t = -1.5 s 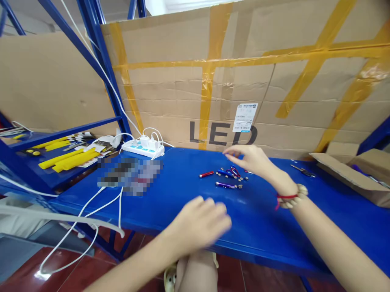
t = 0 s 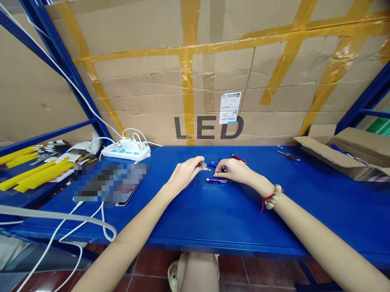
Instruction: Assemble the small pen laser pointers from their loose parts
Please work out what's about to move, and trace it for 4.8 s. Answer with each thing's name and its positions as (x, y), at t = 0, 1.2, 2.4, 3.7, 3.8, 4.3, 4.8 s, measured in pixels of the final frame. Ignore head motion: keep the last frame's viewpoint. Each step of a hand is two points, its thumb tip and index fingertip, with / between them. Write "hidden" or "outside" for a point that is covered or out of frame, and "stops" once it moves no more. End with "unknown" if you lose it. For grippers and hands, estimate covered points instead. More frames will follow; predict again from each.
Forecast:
right hand: (215, 175)/(217, 174) (237, 142)/(237, 143) (213, 168)/(212, 168) (232, 158)/(233, 157) (231, 167)/(234, 164) (229, 172)/(229, 171) (224, 156)/(223, 158)

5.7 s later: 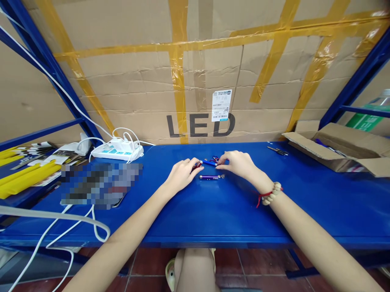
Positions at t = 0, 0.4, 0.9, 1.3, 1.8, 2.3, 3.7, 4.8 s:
red laser pointer barrel: (197, 165) (197, 165) (196, 164) (199, 165) (200, 167) (201, 164) (205, 169) (203, 165)
left hand: (202, 167)/(199, 165) (202, 167)/(199, 164) (201, 166)/(198, 163) (202, 168)/(202, 166) (202, 169)/(205, 165) (203, 167)/(204, 165) (205, 171)/(210, 170) (202, 168)/(208, 162)
right hand: (217, 166)/(219, 165) (220, 167)/(220, 167) (216, 166)/(217, 166) (208, 161)/(209, 161) (204, 164)/(206, 166) (207, 166)/(206, 165) (209, 169)/(210, 168) (205, 164)/(210, 174)

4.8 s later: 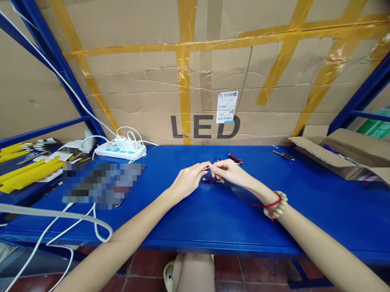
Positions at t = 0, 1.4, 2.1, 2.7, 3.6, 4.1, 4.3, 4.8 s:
left hand: (206, 170)/(211, 165) (206, 173)/(208, 174) (207, 172)/(212, 173) (207, 175)/(207, 178) (206, 169)/(210, 168) (208, 173)/(210, 173) (208, 174)/(207, 176) (206, 172)/(211, 170)
right hand: (209, 166)/(213, 177) (207, 170)/(212, 174) (213, 169)/(211, 171) (212, 171)/(212, 175) (208, 165)/(209, 167) (210, 169)/(213, 172) (209, 170)/(213, 178) (207, 167)/(215, 183)

